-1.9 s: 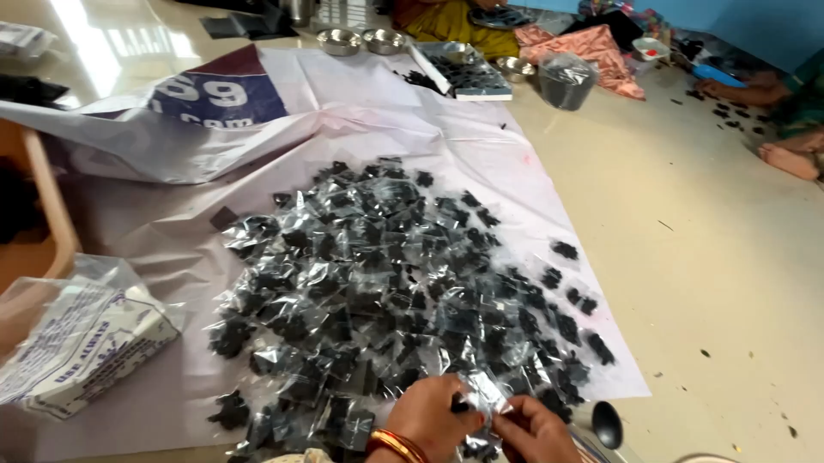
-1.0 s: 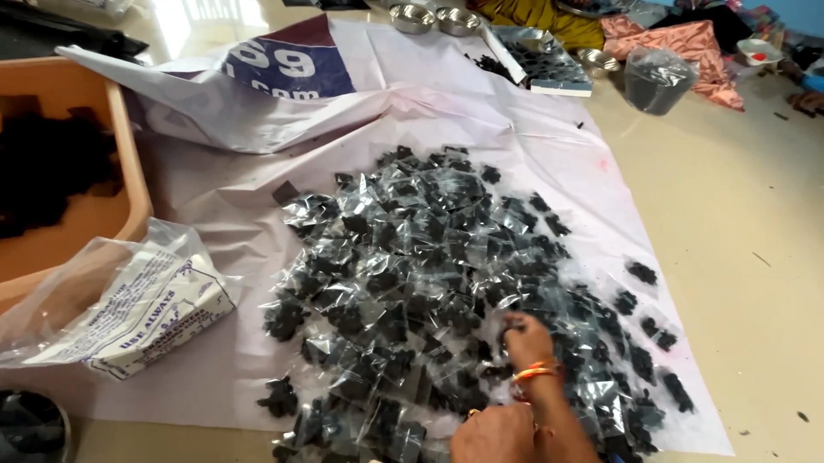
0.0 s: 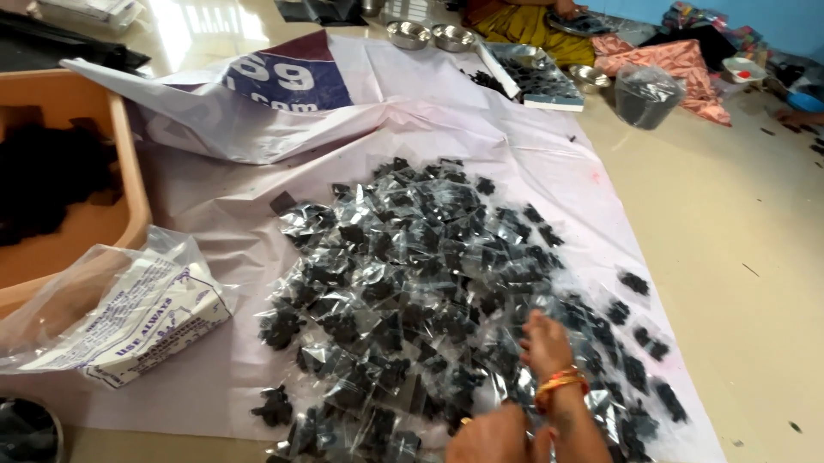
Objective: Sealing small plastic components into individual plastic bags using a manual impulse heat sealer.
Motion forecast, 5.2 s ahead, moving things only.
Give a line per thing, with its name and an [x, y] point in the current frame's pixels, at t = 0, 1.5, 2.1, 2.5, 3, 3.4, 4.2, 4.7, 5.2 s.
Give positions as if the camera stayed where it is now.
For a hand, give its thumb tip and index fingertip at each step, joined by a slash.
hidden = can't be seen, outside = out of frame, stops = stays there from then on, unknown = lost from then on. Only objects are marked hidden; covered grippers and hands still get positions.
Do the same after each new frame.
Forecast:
left hand: [544, 438]/[515, 435] [570, 447]/outside outside outside outside outside outside outside outside
right hand: [535, 315]/[531, 319] outside [700, 432]/[669, 447] [647, 417]/[644, 453] [638, 418]/[637, 451] [624, 418]/[627, 451] [612, 419]/[616, 450] outside outside

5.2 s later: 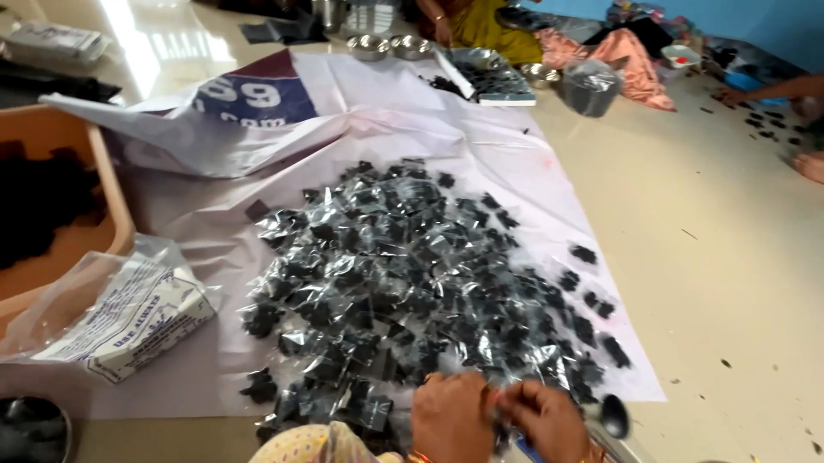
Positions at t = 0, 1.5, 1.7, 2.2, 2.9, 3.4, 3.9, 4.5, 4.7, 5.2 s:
blue impulse heat sealer with lever arm: [600, 448] [600, 448] [600, 448] outside outside [610, 453] [610, 453] hidden hidden hidden
small clear bag of black parts: [497, 424] outside outside outside outside outside [525, 424] hidden hidden hidden
left hand: [493, 400]/[481, 398] [543, 459]/[541, 459] outside [583, 447]/[578, 455] [584, 448]/[579, 458] [572, 454]/[562, 456] [524, 407]/[515, 407] [533, 370]/[520, 360] [528, 371]/[515, 364] [530, 386]/[519, 378]
right hand: [505, 403]/[503, 402] outside [657, 438]/[660, 437] [577, 363]/[582, 386] [562, 368]/[574, 393] [684, 428]/[676, 426] [530, 434]/[532, 435] [335, 352]/[333, 310] [368, 356]/[365, 314] [440, 287]/[461, 285]

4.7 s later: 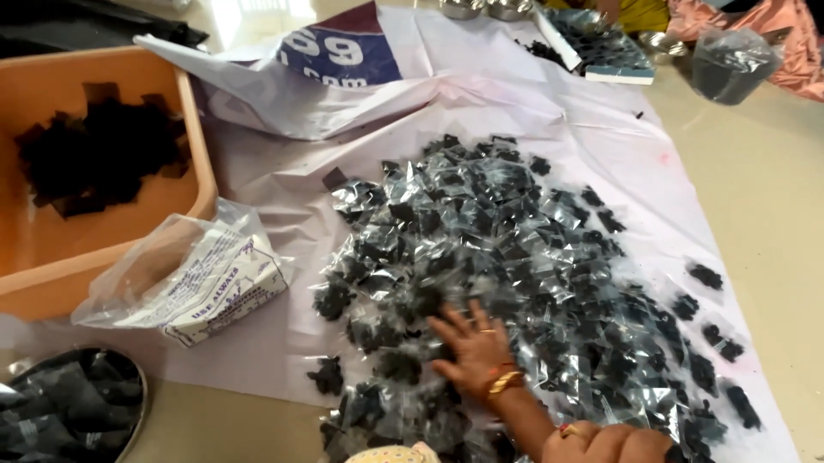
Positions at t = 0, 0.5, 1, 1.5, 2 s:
small clear bag of black parts: hidden hidden hidden [444, 297] [549, 311]
left hand: [644, 445]/[623, 429] [641, 460]/[624, 446] [644, 462]/[619, 460] unknown
right hand: [430, 369]/[429, 319] [516, 298]/[539, 298] [544, 312]/[545, 308] [446, 303]/[466, 284] [555, 341]/[551, 326]

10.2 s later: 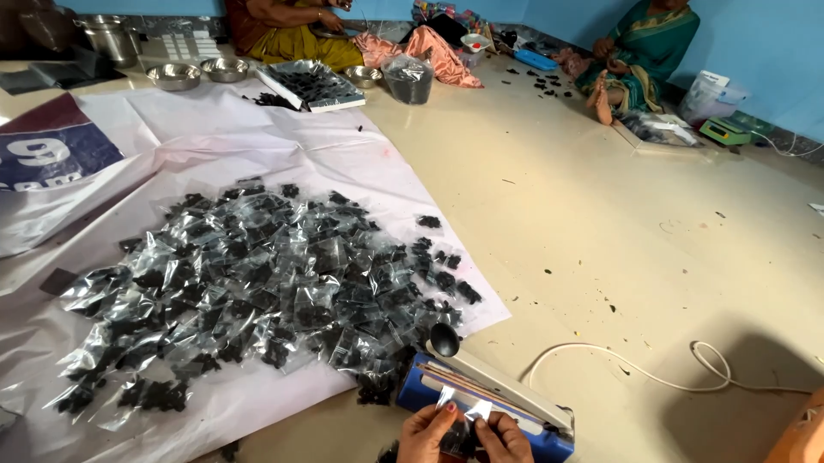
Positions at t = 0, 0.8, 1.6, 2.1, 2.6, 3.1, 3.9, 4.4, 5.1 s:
blue impulse heat sealer with lever arm: [492, 399] [492, 399] [474, 408] [479, 408] [478, 400] [496, 407] stops
small clear bag of black parts: [461, 430] [465, 421] [462, 414] [468, 414] [464, 400] [452, 424] [332, 345] [273, 373] [273, 373]
left hand: [451, 404]/[458, 415] [461, 418]/[466, 419] [465, 410]/[467, 412] [463, 399]/[467, 410] [456, 395]/[461, 400] [440, 420]/[439, 409] [328, 330]/[320, 326] [411, 403]/[413, 400] [462, 449]/[466, 439]
right hand: [480, 421]/[478, 423] [519, 390]/[522, 388] [406, 332]/[428, 344] [404, 331]/[421, 343] [432, 309]/[442, 330] [509, 382]/[502, 388] [423, 462]/[430, 455] outside/[460, 452] [470, 456]/[456, 442]

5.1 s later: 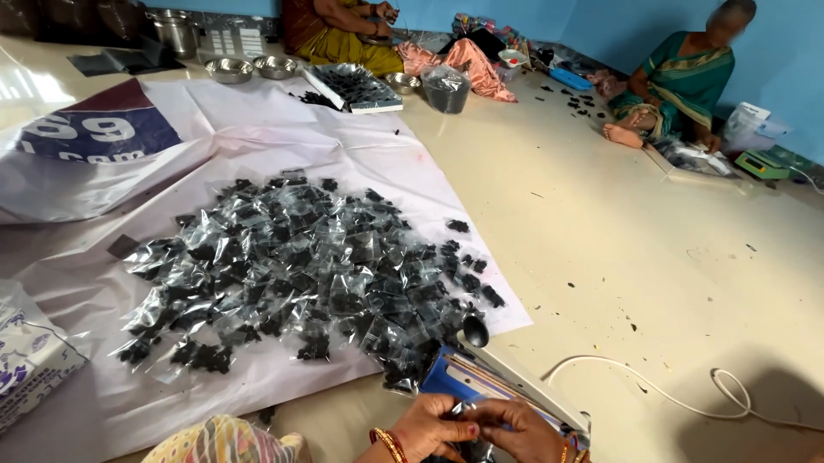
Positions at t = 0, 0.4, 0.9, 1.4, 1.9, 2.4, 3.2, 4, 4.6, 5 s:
blue impulse heat sealer with lever arm: [505, 391] [505, 391] [505, 391] [505, 391] [478, 389] [477, 395] [501, 398] stops
small clear bag of black parts: [469, 432] [468, 429] [468, 433] [468, 415] [470, 411] [472, 421] [467, 412] [369, 337] [340, 368] [340, 368]
left hand: [473, 424]/[476, 418] [471, 423]/[472, 418] [468, 423]/[468, 419] [467, 411]/[467, 411] [472, 398]/[469, 402] [475, 406]/[472, 404] [469, 405]/[469, 404] [368, 332]/[357, 318] [474, 446]/[478, 435] [473, 439]/[475, 430]
right hand: [479, 432]/[467, 420] [480, 440]/[462, 412] [477, 431]/[466, 420] [509, 365]/[509, 360] [436, 306]/[448, 330] [423, 322]/[437, 345] [510, 300]/[497, 305] [465, 445]/[468, 440] [488, 429]/[492, 418] [478, 444]/[463, 427]

